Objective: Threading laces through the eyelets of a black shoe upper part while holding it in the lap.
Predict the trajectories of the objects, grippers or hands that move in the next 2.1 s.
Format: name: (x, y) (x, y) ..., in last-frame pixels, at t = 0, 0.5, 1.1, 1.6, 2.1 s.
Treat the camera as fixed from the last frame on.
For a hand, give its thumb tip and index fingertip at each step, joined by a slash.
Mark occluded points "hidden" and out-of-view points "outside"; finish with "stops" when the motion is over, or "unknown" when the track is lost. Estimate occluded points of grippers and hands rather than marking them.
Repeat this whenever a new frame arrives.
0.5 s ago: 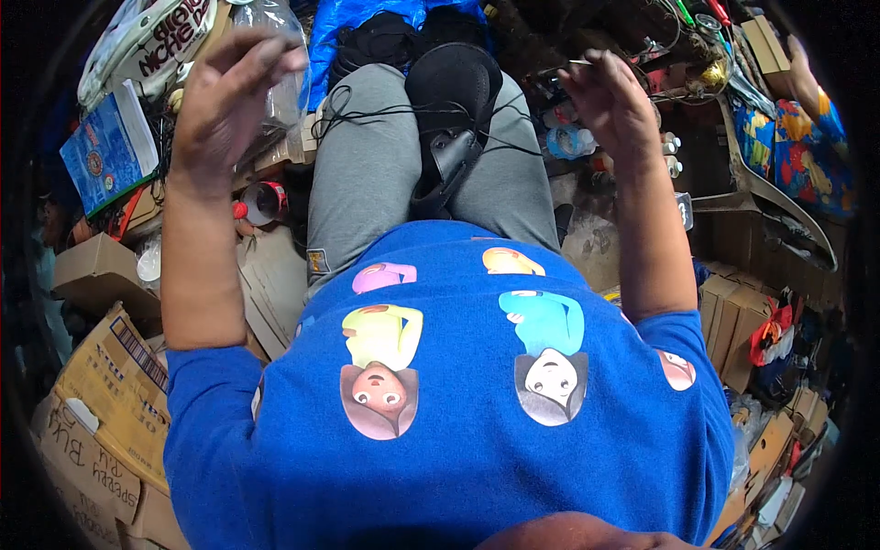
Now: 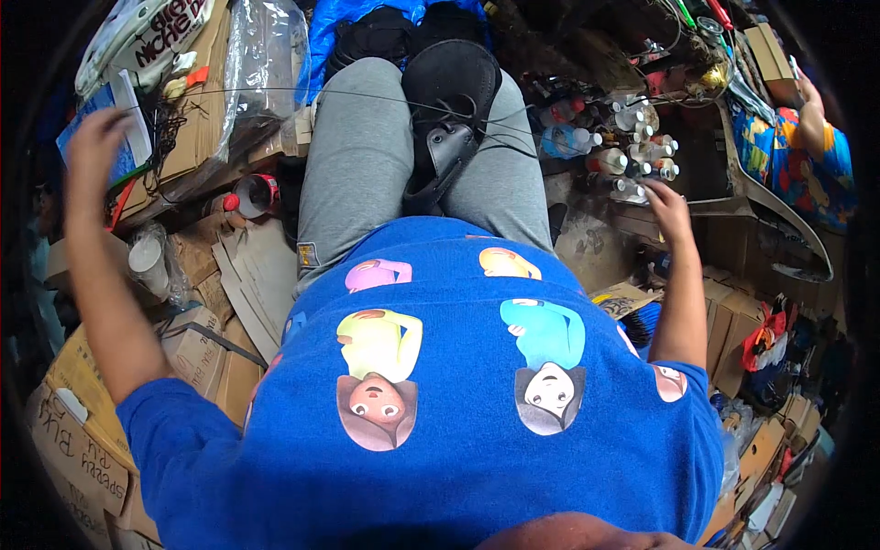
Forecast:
black shoelace: (447, 114) (479, 126) (451, 114) (487, 116) (478, 121)
left hand: (120, 122)/(119, 111) (398, 119)/(426, 89) (222, 99)/(222, 88) (467, 110)/(477, 79) (459, 118)/(471, 109)
right hand: (644, 190)/(643, 181) (529, 159)/(531, 135) (617, 167)/(614, 154) (505, 121)/(503, 107) (495, 136)/(490, 121)

